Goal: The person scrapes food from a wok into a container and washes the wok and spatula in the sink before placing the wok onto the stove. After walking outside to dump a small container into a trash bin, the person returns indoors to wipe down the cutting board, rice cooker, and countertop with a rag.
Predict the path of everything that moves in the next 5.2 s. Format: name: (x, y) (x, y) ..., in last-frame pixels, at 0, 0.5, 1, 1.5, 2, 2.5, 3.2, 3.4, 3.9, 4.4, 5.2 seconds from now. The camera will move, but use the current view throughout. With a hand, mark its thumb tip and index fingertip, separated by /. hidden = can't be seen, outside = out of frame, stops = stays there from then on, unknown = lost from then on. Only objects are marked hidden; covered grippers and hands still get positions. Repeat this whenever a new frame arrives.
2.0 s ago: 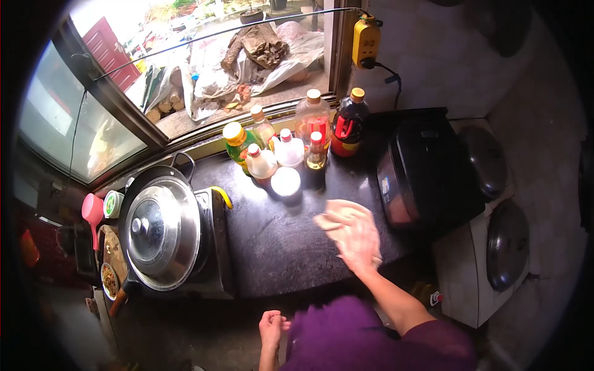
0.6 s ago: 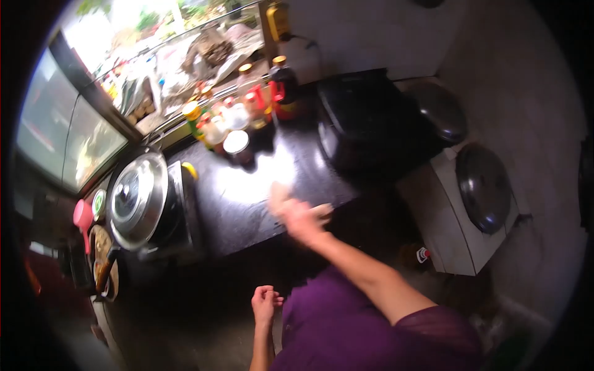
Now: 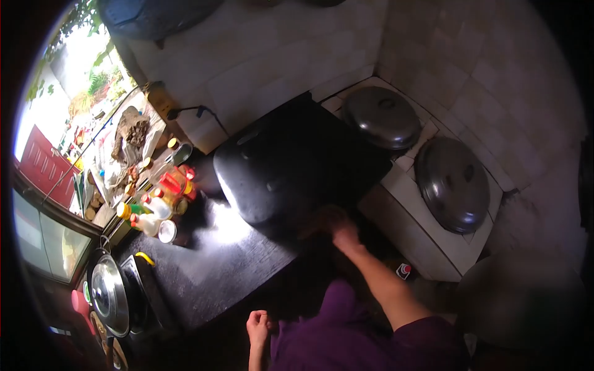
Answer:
beige cleaning rag: (321, 221) (371, 138) (331, 139) (336, 137) (336, 137) (336, 137) (336, 137) (336, 137) (336, 137) (323, 141) (343, 133)
black power plug with cord: (174, 114) (174, 114) (174, 114) (174, 114) (182, 112) (190, 109) (191, 111) (189, 108) (201, 94) (252, 84) (285, 134)
left hand: (265, 313)/(265, 314) (300, 272)/(300, 276) (283, 278)/(283, 279) (190, 186)/(191, 198) (170, 101)/(155, 111) (167, 100)/(155, 110) (168, 98)/(156, 109) (169, 96)/(157, 108) (172, 104)/(161, 111) (183, 113)/(189, 120) (291, 113)/(288, 114)
right hand: (334, 230)/(326, 219) (372, 116)/(368, 106) (340, 129)/(336, 126) (238, 92)/(239, 101) (172, 110)/(168, 116) (169, 112)/(162, 118) (176, 111)/(176, 116) (174, 110)/(177, 114) (211, 81)/(212, 82) (329, 115)/(330, 114) (346, 106)/(342, 109)

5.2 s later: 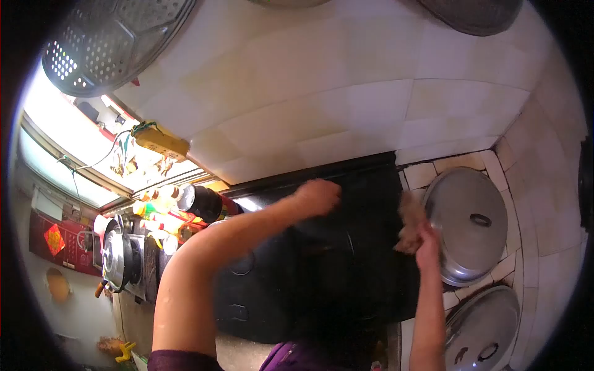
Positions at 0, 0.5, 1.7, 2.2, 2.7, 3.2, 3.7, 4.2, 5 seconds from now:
beige cleaning rag: (409, 225) (290, 185) (278, 210) (390, 207) (412, 292) (365, 307) (349, 237) (279, 318) (249, 294)
black power plug with cord: (336, 198) (381, 226) (381, 226) (381, 226) (381, 226) (381, 226) (381, 226) hidden hidden
left hand: (333, 204)/(331, 199) (275, 316)/(280, 289) (175, 320)/(169, 308) (184, 337)/(178, 324) outside outside outside/(212, 368) outside outside
right hand: (418, 225)/(413, 223) (291, 187)/(287, 176) (291, 203)/(285, 202) (406, 224)/(401, 220) (410, 332)/(409, 328) (352, 364)/(357, 355) (356, 264)/(359, 249) (281, 347)/(278, 340) (212, 321)/(217, 312)

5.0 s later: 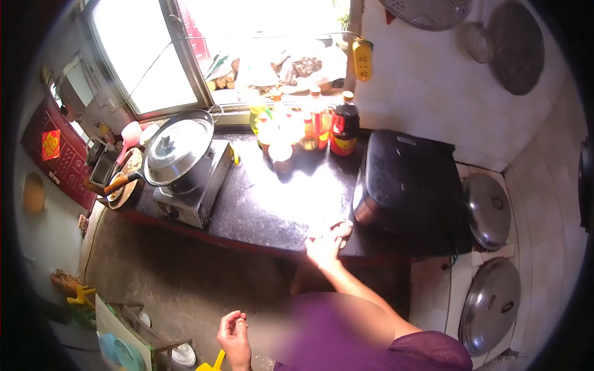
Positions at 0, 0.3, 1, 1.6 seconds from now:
beige cleaning rag: (327, 232) (275, 199) (283, 177) (287, 174)
left hand: (240, 319)/(239, 313) (231, 247)/(227, 238) (271, 159)/(263, 145) (272, 153)/(259, 139)
right hand: (312, 239)/(324, 226) (280, 199)/(282, 198) (288, 172)/(287, 171) (292, 172)/(295, 172)

